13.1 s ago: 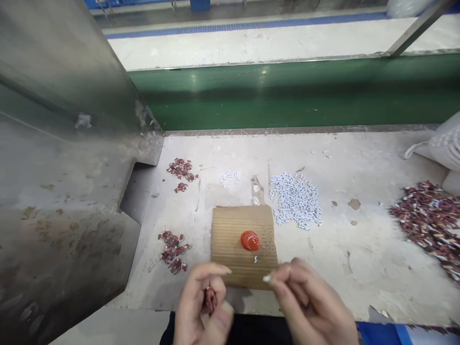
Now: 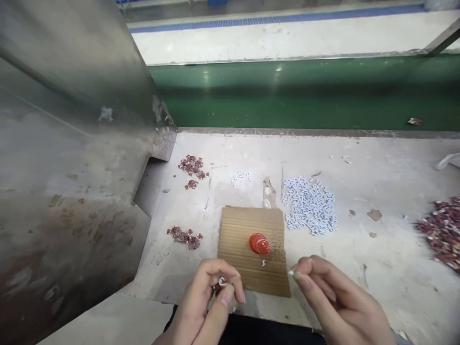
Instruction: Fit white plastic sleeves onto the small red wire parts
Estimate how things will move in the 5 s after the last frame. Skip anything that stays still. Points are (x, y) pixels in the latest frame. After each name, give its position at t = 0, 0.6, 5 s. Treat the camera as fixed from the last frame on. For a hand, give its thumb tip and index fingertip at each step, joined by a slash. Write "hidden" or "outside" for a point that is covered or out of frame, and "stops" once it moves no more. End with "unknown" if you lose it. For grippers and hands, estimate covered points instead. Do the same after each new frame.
left hand: (224, 287)/(234, 278) (191, 265)/(206, 251) (270, 272)/(259, 233)
right hand: (292, 269)/(293, 275) (281, 256)/(275, 259) (266, 246)/(266, 261)

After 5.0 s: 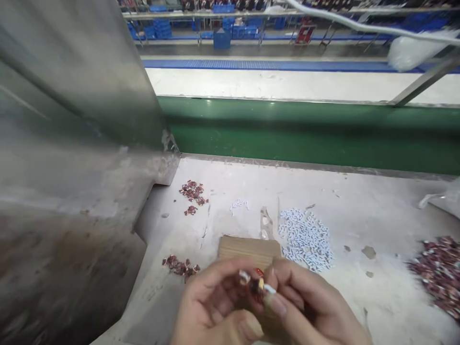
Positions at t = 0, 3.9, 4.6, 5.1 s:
right hand: (265, 291)/(264, 307) (346, 325)/(345, 341) unknown

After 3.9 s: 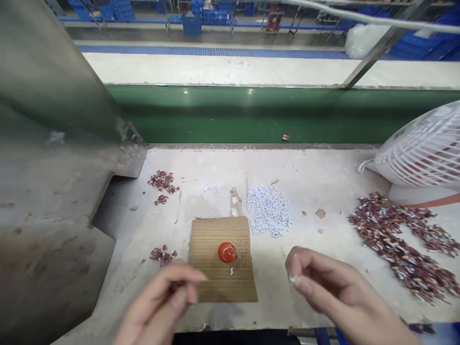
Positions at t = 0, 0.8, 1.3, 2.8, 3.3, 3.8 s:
red wire part with white sleeves: hidden hidden hidden (201, 333) (209, 344) (223, 311)

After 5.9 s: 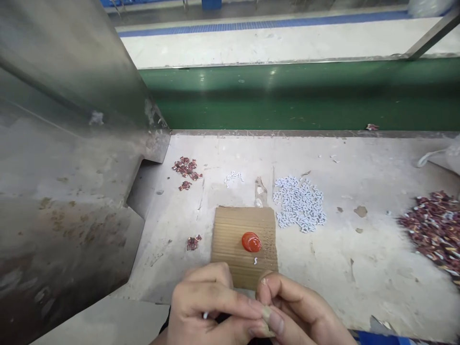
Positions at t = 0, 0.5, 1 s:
left hand: (266, 337)/(270, 318) (252, 322)/(255, 310) (214, 298)/(225, 274)

